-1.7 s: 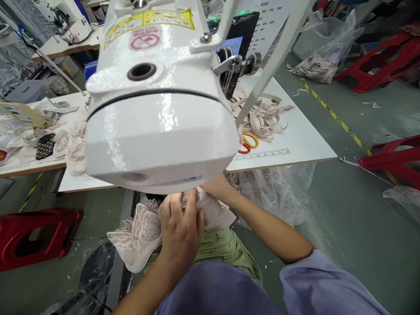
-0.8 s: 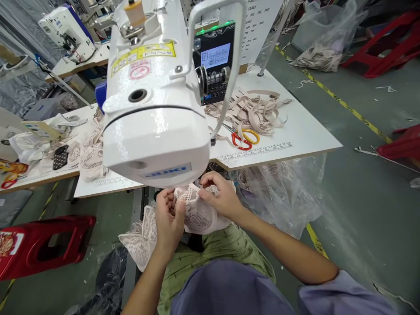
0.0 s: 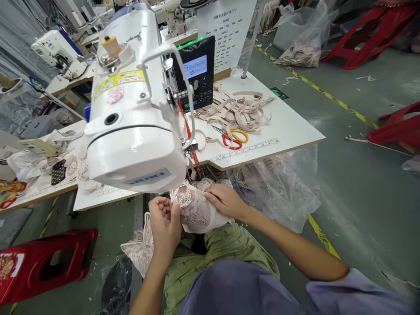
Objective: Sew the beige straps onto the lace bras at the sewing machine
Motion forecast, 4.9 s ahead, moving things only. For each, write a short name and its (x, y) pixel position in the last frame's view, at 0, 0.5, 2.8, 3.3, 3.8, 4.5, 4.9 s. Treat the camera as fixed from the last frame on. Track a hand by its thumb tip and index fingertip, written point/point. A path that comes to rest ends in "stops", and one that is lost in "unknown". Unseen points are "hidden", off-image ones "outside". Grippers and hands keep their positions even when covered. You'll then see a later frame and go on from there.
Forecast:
beige lace bra with strap: (197, 210) (192, 248) hidden (185, 223) (187, 238) (189, 259) (183, 241)
left hand: (174, 201)/(166, 199) (100, 218)/(103, 225) unknown
right hand: (206, 197)/(205, 199) (219, 233)/(225, 240) unknown

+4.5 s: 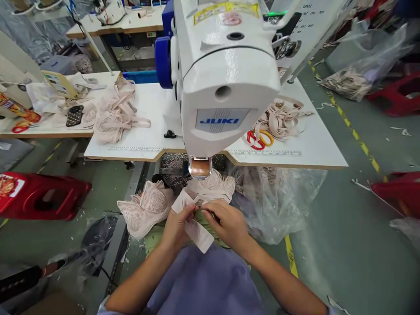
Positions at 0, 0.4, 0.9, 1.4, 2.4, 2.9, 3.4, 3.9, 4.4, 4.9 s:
beige lace bra with strap: (192, 220) (189, 206) (190, 197) (188, 195) (194, 191) (197, 191) (196, 194) (191, 182) (181, 172) (184, 170)
left hand: (196, 203)/(192, 206) (199, 201)/(199, 198) (203, 207)/(202, 212) (201, 204)/(200, 206) (205, 202)/(204, 207) (206, 198)/(203, 202) (199, 192)/(199, 192) (177, 214)/(175, 165) (192, 193)/(203, 176) (200, 190)/(204, 167)
right hand: (206, 209)/(202, 208) (202, 201)/(200, 201) (208, 208)/(207, 208) (207, 205)/(207, 208) (215, 205)/(216, 204) (209, 200)/(207, 202) (211, 197)/(210, 198) (212, 180)/(210, 183) (210, 167)/(213, 173) (209, 163)/(204, 165)

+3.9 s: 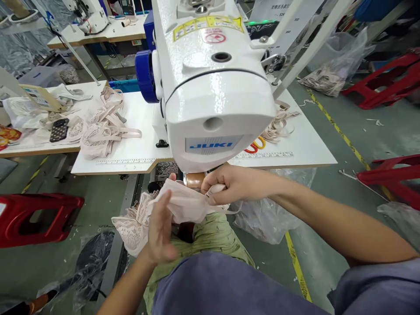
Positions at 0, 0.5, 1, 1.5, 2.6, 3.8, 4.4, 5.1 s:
beige lace bra with strap: (186, 202) (176, 187) (178, 185) (177, 184) (175, 187) (177, 187) (188, 188) (200, 218)
left hand: (173, 243)/(167, 184) (189, 207)/(198, 188) (197, 205)/(199, 180) (193, 205)/(197, 183) (198, 195)/(195, 177) (196, 197)/(194, 174) (206, 211)/(187, 183) (204, 206)/(205, 221)
right hand: (208, 198)/(206, 201) (205, 181)/(208, 187) (204, 177)/(198, 179) (212, 180)/(202, 181) unknown

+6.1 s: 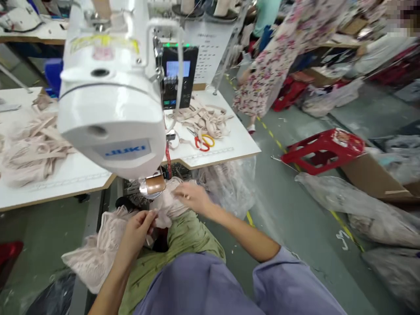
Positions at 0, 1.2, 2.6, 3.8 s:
beige lace bra with strap: (161, 219) (149, 228) (143, 228) (169, 213)
red and yellow scissors: (201, 141) (178, 228) (172, 232) hidden
left hand: (158, 211)/(156, 223) (150, 216)/(154, 228) (144, 219)/(147, 230) (164, 235)/(166, 214)
right hand: (181, 188)/(177, 187) (186, 231)/(181, 220) (175, 234)/(171, 223) (179, 194)/(184, 200)

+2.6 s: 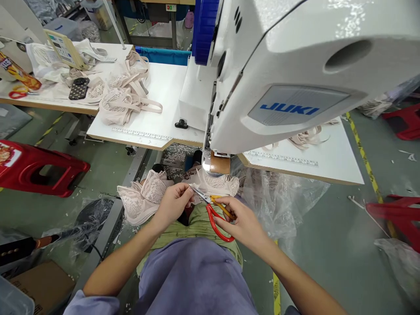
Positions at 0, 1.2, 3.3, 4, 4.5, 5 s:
beige lace bra with strap: (192, 194) (216, 194) (193, 174) (195, 172) (199, 169) (207, 190)
red and yellow scissors: (216, 211) hidden hidden (287, 130) stops
left hand: (197, 188)/(194, 198) (209, 210)/(210, 193) (205, 184)/(209, 160) (209, 185)/(212, 161) (214, 184)/(214, 159) (235, 227)/(232, 188)
right hand: (216, 215)/(215, 202) (237, 180)/(238, 189) unknown

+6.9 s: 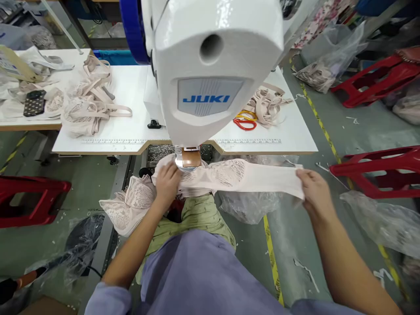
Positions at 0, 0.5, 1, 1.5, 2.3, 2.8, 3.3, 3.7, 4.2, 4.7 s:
beige lace bra with strap: (226, 175) (195, 182) (185, 182) (220, 169) (220, 169) (220, 169) hidden hidden hidden hidden
beige lace bra: (129, 205) (129, 205) (128, 207) (228, 239) (243, 194) (259, 207) (301, 239) (224, 217) (205, 161) (194, 166)
beige strap: hidden hidden hidden hidden (211, 99) (217, 129) (230, 188) (223, 172) (200, 156) (196, 159)
left hand: (177, 181)/(182, 171) (189, 194)/(189, 185) (119, 214)/(116, 223) (188, 197)/(185, 198) (198, 188)/(194, 185) unknown
right hand: (297, 169)/(291, 174) (198, 194)/(196, 171) (191, 191)/(194, 173) (190, 228)/(199, 224) (212, 113)/(211, 111) (225, 105)/(224, 108) (235, 171)/(236, 172) (230, 171)/(214, 181) (203, 147)/(203, 148) (195, 137)/(193, 135)

